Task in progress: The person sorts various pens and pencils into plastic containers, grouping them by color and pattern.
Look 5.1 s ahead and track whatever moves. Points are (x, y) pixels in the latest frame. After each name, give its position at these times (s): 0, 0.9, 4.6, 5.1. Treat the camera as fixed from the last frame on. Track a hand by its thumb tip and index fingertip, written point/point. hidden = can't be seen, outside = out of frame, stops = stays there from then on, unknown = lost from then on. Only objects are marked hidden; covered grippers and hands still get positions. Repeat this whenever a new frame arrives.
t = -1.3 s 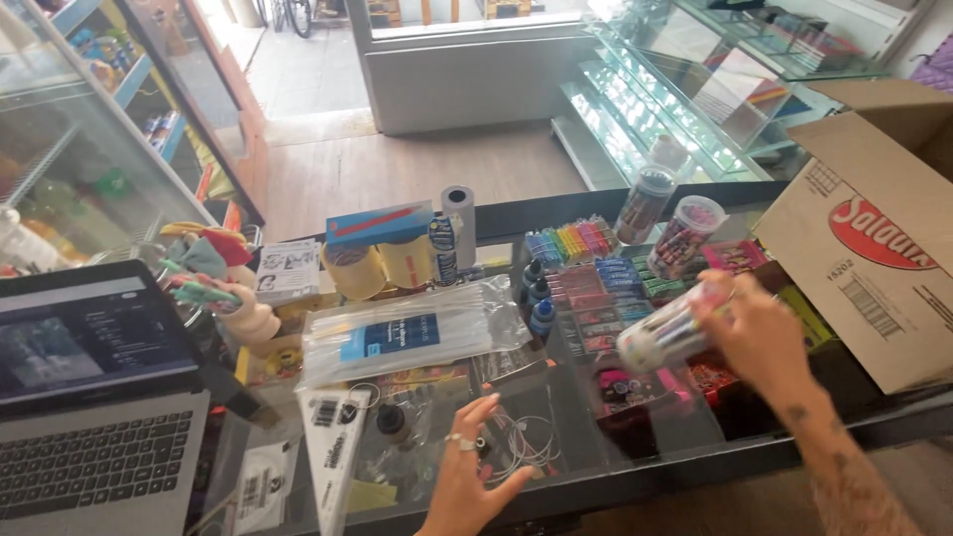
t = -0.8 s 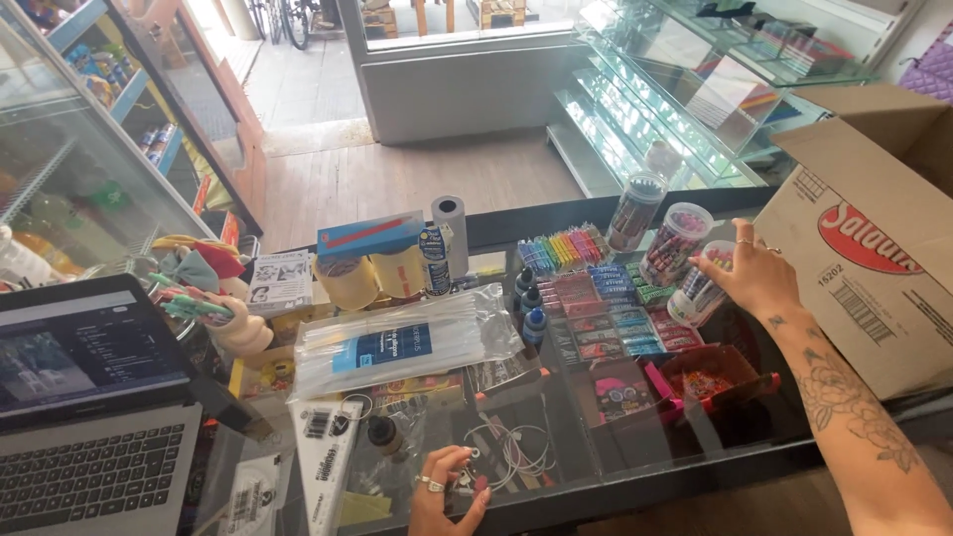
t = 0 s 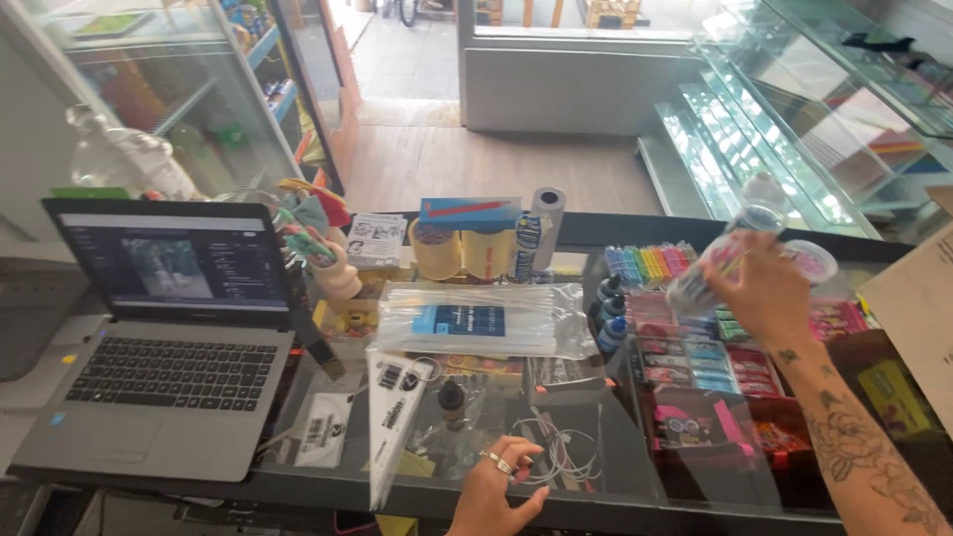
clear plastic tub of pale patterned pencils: (709, 274) (585, 249) (592, 241) (592, 241)
clear plastic tub of dark gray-green pencils: (755, 220) (755, 220) (704, 191) (650, 207)
right hand: (704, 263)/(731, 245) (581, 228)/(583, 209) (702, 187)/(737, 150) (645, 183)/(665, 161)

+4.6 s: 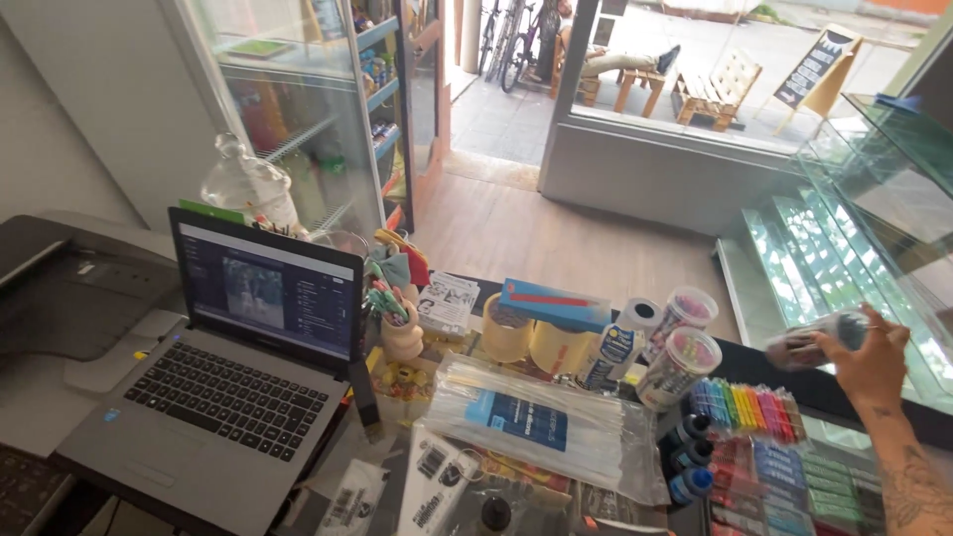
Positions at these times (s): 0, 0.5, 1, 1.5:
clear plastic tub of dark gray-green pencils: (816, 341) (745, 341) stops
right hand: (813, 335)/(862, 305) (746, 315)/(770, 294) (790, 457)/(842, 439) outside

